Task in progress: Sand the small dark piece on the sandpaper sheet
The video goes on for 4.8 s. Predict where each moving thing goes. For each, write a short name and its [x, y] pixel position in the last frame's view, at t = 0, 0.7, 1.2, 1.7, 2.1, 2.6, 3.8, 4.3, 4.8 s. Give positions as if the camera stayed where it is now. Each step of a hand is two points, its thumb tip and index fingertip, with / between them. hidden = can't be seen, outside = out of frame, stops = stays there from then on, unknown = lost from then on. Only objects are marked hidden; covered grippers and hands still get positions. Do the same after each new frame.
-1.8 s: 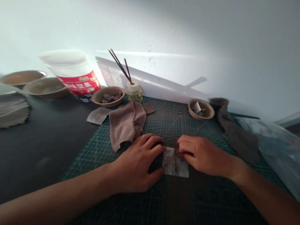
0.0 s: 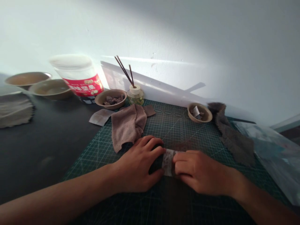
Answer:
small dark brown piece: [174, 167] [192, 130] [189, 135] [191, 136] [193, 139] [193, 141] [193, 144] [172, 165] [172, 163]
left hand: [160, 171]/[166, 154] [187, 136]/[186, 126] [186, 138]/[191, 131] [186, 139]/[187, 141] [187, 143]/[191, 142] [187, 144]/[193, 144] [188, 149]/[192, 141] [162, 168]/[169, 160] [159, 174]/[167, 160]
right hand: [178, 168]/[179, 172] [197, 131]/[198, 135] [197, 135]/[194, 138] [197, 137]/[194, 140] [198, 141]/[194, 142] [197, 142]/[194, 143] [197, 151]/[192, 142] [175, 168]/[173, 167] [178, 166]/[174, 171]

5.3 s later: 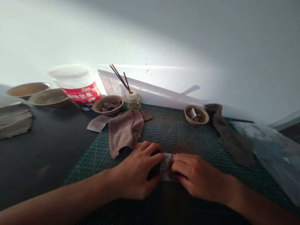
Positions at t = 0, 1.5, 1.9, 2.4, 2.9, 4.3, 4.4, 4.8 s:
small dark brown piece: [171, 169] [170, 163] [172, 159] [178, 160] [170, 173] [170, 161] [177, 157] [174, 170]
right hand: [174, 172]/[170, 176] [176, 167]/[176, 170] [175, 163]/[176, 166] [179, 166]/[180, 171] [178, 172]/[178, 175] [176, 166]/[178, 170] [177, 164]/[179, 169] [177, 170]/[178, 175]

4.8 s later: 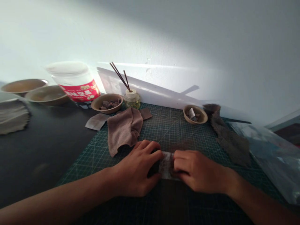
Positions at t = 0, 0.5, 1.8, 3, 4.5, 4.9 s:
small dark brown piece: [172, 169] [170, 157] [167, 166] [173, 170] [172, 154] [178, 162]
right hand: [175, 169]/[176, 174] [176, 164]/[176, 168] [176, 167]/[176, 170] [177, 168]/[177, 173] [176, 161]/[177, 165] [177, 165]/[178, 169]

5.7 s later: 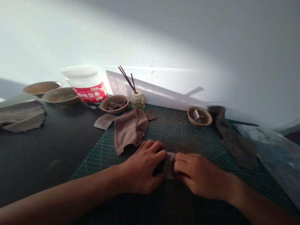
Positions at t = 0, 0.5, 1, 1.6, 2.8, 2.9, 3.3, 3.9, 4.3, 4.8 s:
small dark brown piece: [173, 170] [182, 156] [178, 151] [189, 145] [174, 165] [176, 165] [176, 156] [175, 159] [179, 157] [174, 160]
left hand: [163, 176]/[168, 162] [163, 176]/[170, 161] [170, 165]/[173, 153] [187, 146]/[187, 145] [164, 174]/[167, 164] [163, 175]/[168, 163] stops
right hand: [182, 168]/[181, 171] [184, 162]/[185, 167] [179, 155]/[179, 156] [191, 145]/[191, 148] [178, 168]/[176, 172] [181, 166]/[178, 172] [179, 162]/[179, 167] [180, 161]/[182, 167] [180, 165]/[181, 170] [179, 163]/[179, 168]

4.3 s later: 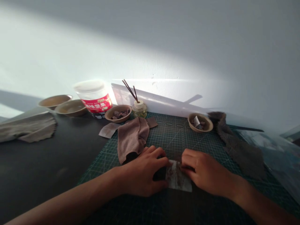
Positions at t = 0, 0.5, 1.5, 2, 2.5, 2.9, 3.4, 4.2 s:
small dark brown piece: [182, 166] [177, 170] [179, 165] [183, 173] [177, 177] [179, 165] [177, 183] [174, 174]

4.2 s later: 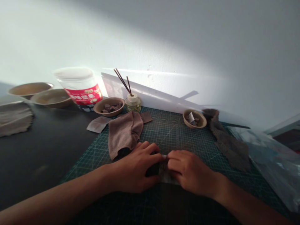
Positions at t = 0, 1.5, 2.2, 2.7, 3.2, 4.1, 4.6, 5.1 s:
small dark brown piece: [168, 168] [178, 165] [177, 166] [171, 166] [178, 166] [167, 161] [171, 161] [171, 164]
right hand: [174, 169]/[176, 174] [177, 169]/[177, 174] [176, 169]/[178, 174] [177, 167]/[177, 173] [177, 170]/[178, 175] [170, 166]/[171, 172] [173, 165]/[174, 170] [172, 169]/[172, 175]

